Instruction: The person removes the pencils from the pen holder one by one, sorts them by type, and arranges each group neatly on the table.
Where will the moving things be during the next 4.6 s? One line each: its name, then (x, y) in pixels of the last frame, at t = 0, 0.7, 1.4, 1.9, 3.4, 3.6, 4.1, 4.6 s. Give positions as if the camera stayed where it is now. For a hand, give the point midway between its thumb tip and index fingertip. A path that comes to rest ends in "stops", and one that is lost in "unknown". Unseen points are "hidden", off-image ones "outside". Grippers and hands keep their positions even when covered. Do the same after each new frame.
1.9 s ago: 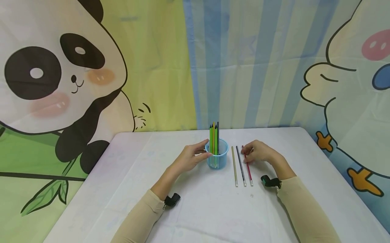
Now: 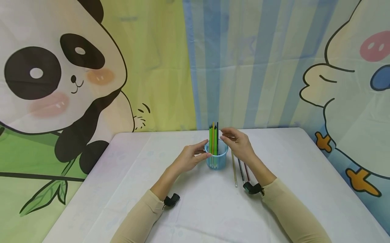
dark blue pencil: (218, 144) (218, 143) (221, 142) (223, 139) (239, 126) (241, 126) (242, 131) (243, 138)
right hand: (220, 134) (217, 136) (218, 137) (221, 134) (240, 120) (242, 120) (241, 123) (241, 128)

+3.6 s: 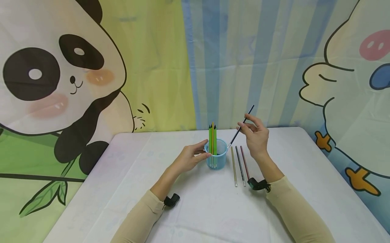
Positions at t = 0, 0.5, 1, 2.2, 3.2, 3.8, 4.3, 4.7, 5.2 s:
dark blue pencil: (241, 126) (242, 130) (243, 137) (247, 152) (251, 161) (252, 165) stops
right hand: (241, 120) (241, 123) (241, 128) (243, 141) (246, 152) (245, 156) stops

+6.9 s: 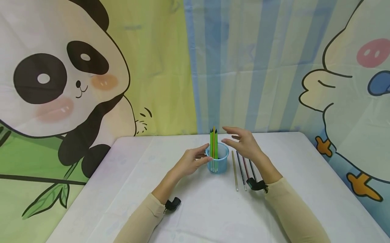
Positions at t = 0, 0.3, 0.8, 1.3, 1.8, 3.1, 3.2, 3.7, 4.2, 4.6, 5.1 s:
yellow pencil: hidden hidden hidden hidden hidden (214, 148) (214, 148) (215, 148) (227, 137) (237, 133) (249, 132)
right hand: (222, 135) (217, 135) (213, 133) (210, 135) (213, 133) (213, 137) (213, 137) (212, 140) (229, 129) (241, 121) (250, 121)

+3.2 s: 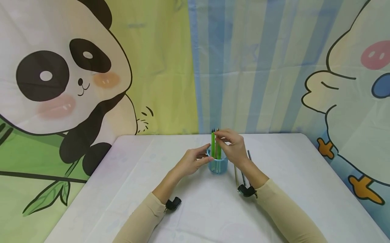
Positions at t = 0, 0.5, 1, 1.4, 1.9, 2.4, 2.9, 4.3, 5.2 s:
yellow pencil: (216, 148) (216, 148) (229, 138) (239, 133) (251, 132) (259, 140) (259, 155) (259, 168) (260, 171)
right hand: (215, 137) (214, 140) (231, 129) (243, 122) (252, 122) (259, 128) (254, 141) (252, 157) (253, 160)

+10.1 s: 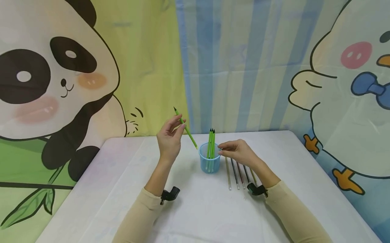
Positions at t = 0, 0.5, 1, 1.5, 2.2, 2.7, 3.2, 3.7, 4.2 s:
green pencil: (186, 128) (180, 135) (191, 152) (193, 169) (192, 171) stops
left hand: (182, 121) (177, 127) (191, 143) (195, 161) (194, 165) (194, 167) (194, 166) (193, 156) (197, 137)

